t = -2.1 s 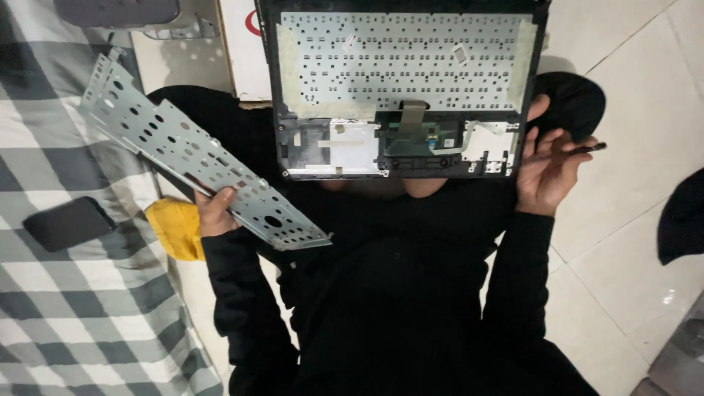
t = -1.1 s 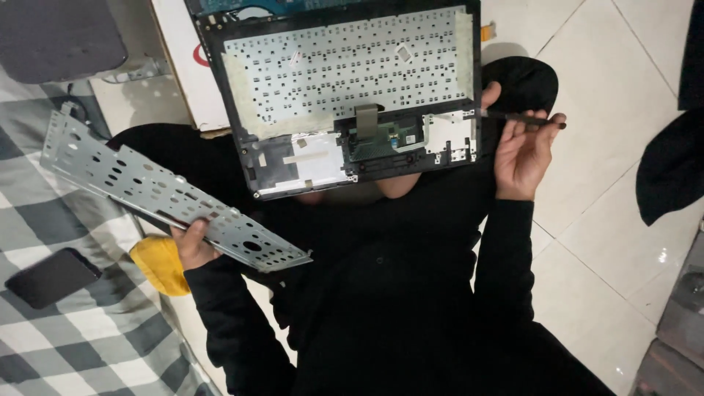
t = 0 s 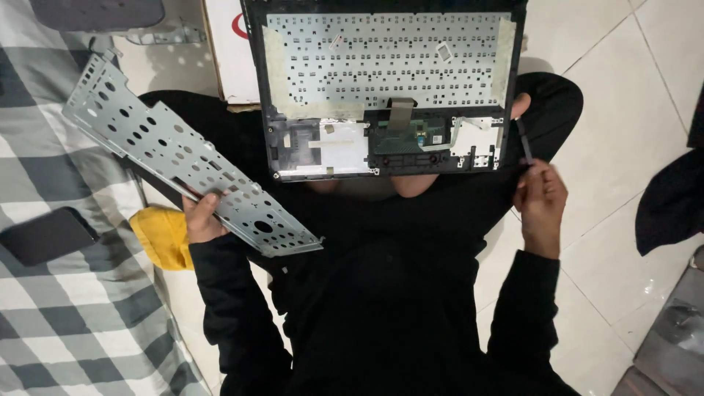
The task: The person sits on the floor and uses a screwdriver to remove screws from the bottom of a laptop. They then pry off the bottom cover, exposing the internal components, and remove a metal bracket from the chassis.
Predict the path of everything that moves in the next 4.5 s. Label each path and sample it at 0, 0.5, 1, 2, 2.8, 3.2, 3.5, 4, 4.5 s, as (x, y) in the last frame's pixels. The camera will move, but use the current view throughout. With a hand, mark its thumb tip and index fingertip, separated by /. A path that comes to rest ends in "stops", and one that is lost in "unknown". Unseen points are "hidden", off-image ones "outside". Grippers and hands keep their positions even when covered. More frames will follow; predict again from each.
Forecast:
perforated metal bracket plate: (181, 163) (187, 162) (193, 159) (177, 173) (152, 164) (164, 172) (177, 165) (207, 159) (211, 162)
small black screwdriver: (525, 145) (505, 168) (507, 164) (547, 133) (549, 126) (550, 123) (551, 120) (531, 124) (536, 116)
left hand: (217, 195)/(193, 164) (216, 192)/(196, 163) (221, 191)/(204, 166) (209, 207)/(204, 182) (173, 192)/(183, 184) (188, 194)/(192, 183) (207, 201)/(201, 171) (220, 197)/(209, 168) (213, 191)/(206, 164)
right hand: (533, 169)/(523, 165) (512, 168)/(501, 170) (523, 162)/(512, 164) (519, 151)/(510, 159) (505, 144)/(504, 159) (512, 127)/(523, 107) (523, 129)/(532, 123) (507, 143)/(532, 110) (519, 131)/(539, 102)

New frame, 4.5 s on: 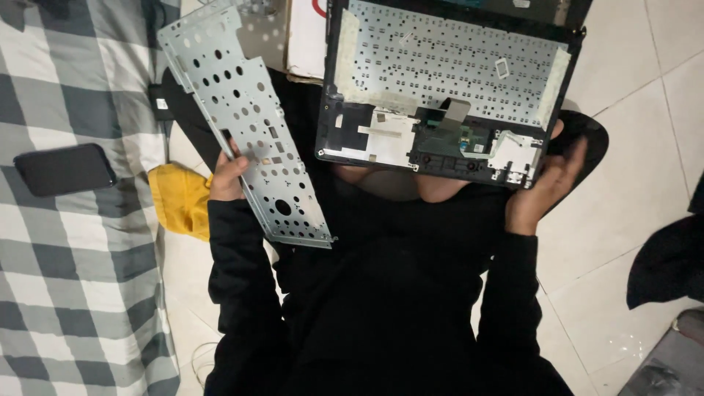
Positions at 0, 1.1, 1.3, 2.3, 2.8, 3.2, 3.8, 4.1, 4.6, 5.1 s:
perforated metal bracket plate: (248, 130) (245, 122) (239, 122) (259, 131) (249, 126) (237, 126) (223, 124) (218, 127) (226, 125) (234, 132)
small black screwdriver: (572, 148) (558, 135) (560, 126) (582, 133) (568, 122) (565, 119) (560, 128) (563, 124) (563, 124) (560, 132)
left hand: (244, 158)/(242, 130) (241, 153)/(246, 125) (238, 153)/(243, 126) (273, 158)/(252, 120) (271, 158)/(256, 122) (264, 172)/(252, 137) (253, 167)/(248, 139) (248, 168)/(241, 138) (248, 171)/(242, 134) (259, 175)/(248, 139)
right hand: (552, 159)/(578, 135) (565, 153)/(585, 131) (554, 145)/(570, 119) (568, 140)/(587, 123) (569, 136)/(583, 116) (559, 133)/(574, 110) (557, 142)/(569, 115) (566, 136)/(578, 111) (559, 137)/(572, 112) (556, 140)/(569, 118)

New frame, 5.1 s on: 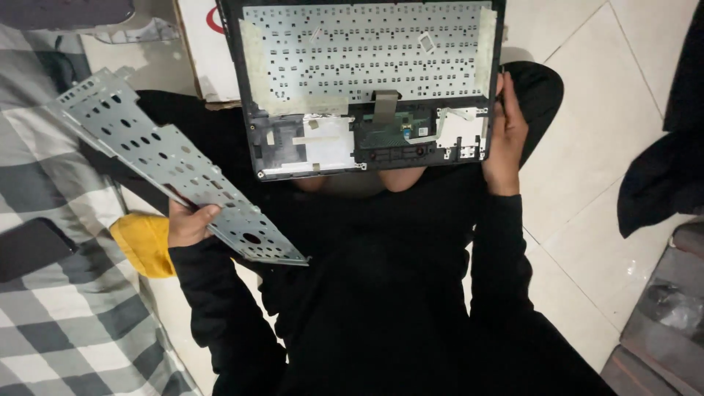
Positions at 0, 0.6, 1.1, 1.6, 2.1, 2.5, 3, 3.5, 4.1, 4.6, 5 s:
perforated metal bracket plate: (176, 171) (167, 162) (178, 170) (177, 168) (182, 178) (185, 164) (185, 167) (184, 166) (188, 169) (185, 173) (196, 170)
small black screwdriver: (503, 90) (505, 87) (494, 97) (516, 75) (499, 95) (497, 101) (495, 115) (497, 114) (529, 112) (359, 155) (320, 145)
left hand: (215, 206)/(194, 172) (209, 203)/(189, 168) (223, 203)/(197, 167) (219, 201)/(198, 170) (220, 204)/(197, 178) (222, 204)/(198, 179) (215, 204)/(196, 179) (207, 200)/(192, 174) (207, 200)/(196, 193) (201, 210)/(193, 185) (209, 210)/(202, 184)
right hand: (499, 101)/(509, 74) (502, 103)/(512, 74) (496, 103)/(500, 74) (507, 94)/(513, 67) (495, 99)/(500, 65) (502, 108)/(501, 76) (490, 127)/(488, 92) (492, 119)/(488, 93) (522, 125)/(512, 110) (337, 154)/(324, 139) (303, 146)/(291, 122)

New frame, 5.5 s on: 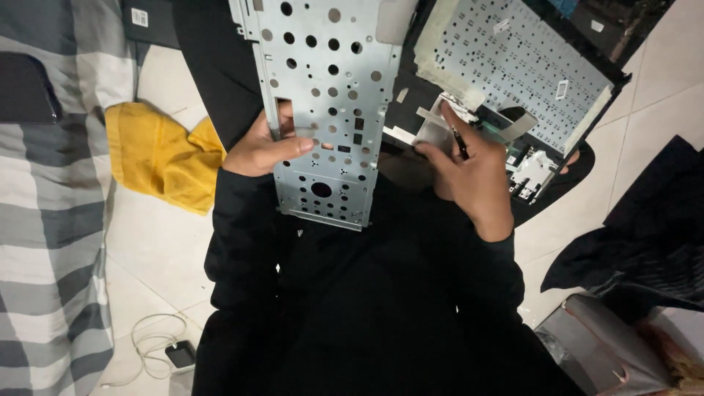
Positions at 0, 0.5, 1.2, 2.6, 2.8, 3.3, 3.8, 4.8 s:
perforated metal bracket plate: (324, 97) (327, 98) (326, 100) (316, 104) (314, 104) (297, 110) (284, 110) (310, 76)
small black screwdriver: (459, 142) (461, 145) (465, 151) (457, 170) (453, 164) hidden hidden (469, 204)
left hand: (313, 145)/(322, 123) (313, 144)/(319, 124) (313, 145)/(313, 124) (294, 145)/(304, 119) (293, 145)/(304, 120) (279, 158)/(290, 133) (275, 153)/(278, 123) (290, 140)/(293, 75)
right hand: (419, 149)/(443, 104) (417, 142)/(439, 105) (424, 145)/(428, 121) (444, 163)/(430, 144) (444, 162)/(432, 143) (446, 162)/(420, 142) (445, 170)/(417, 152) (472, 207)/(461, 185)

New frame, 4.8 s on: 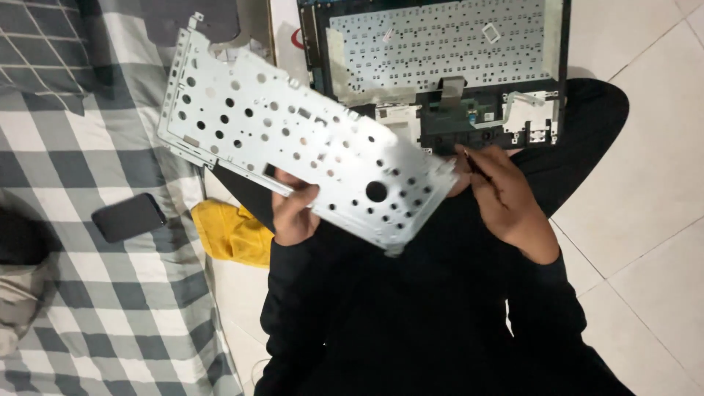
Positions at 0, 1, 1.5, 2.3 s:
perforated metal bracket plate: (303, 143) (401, 218) (483, 184) (494, 204)
left hand: (310, 191)/(293, 148) (301, 235)/(308, 239) (417, 198)/(427, 182) (430, 196)/(433, 195)
right hand: (480, 170)/(460, 156) (511, 216)/(513, 202) (590, 183)/(620, 183) (600, 203)/(631, 209)

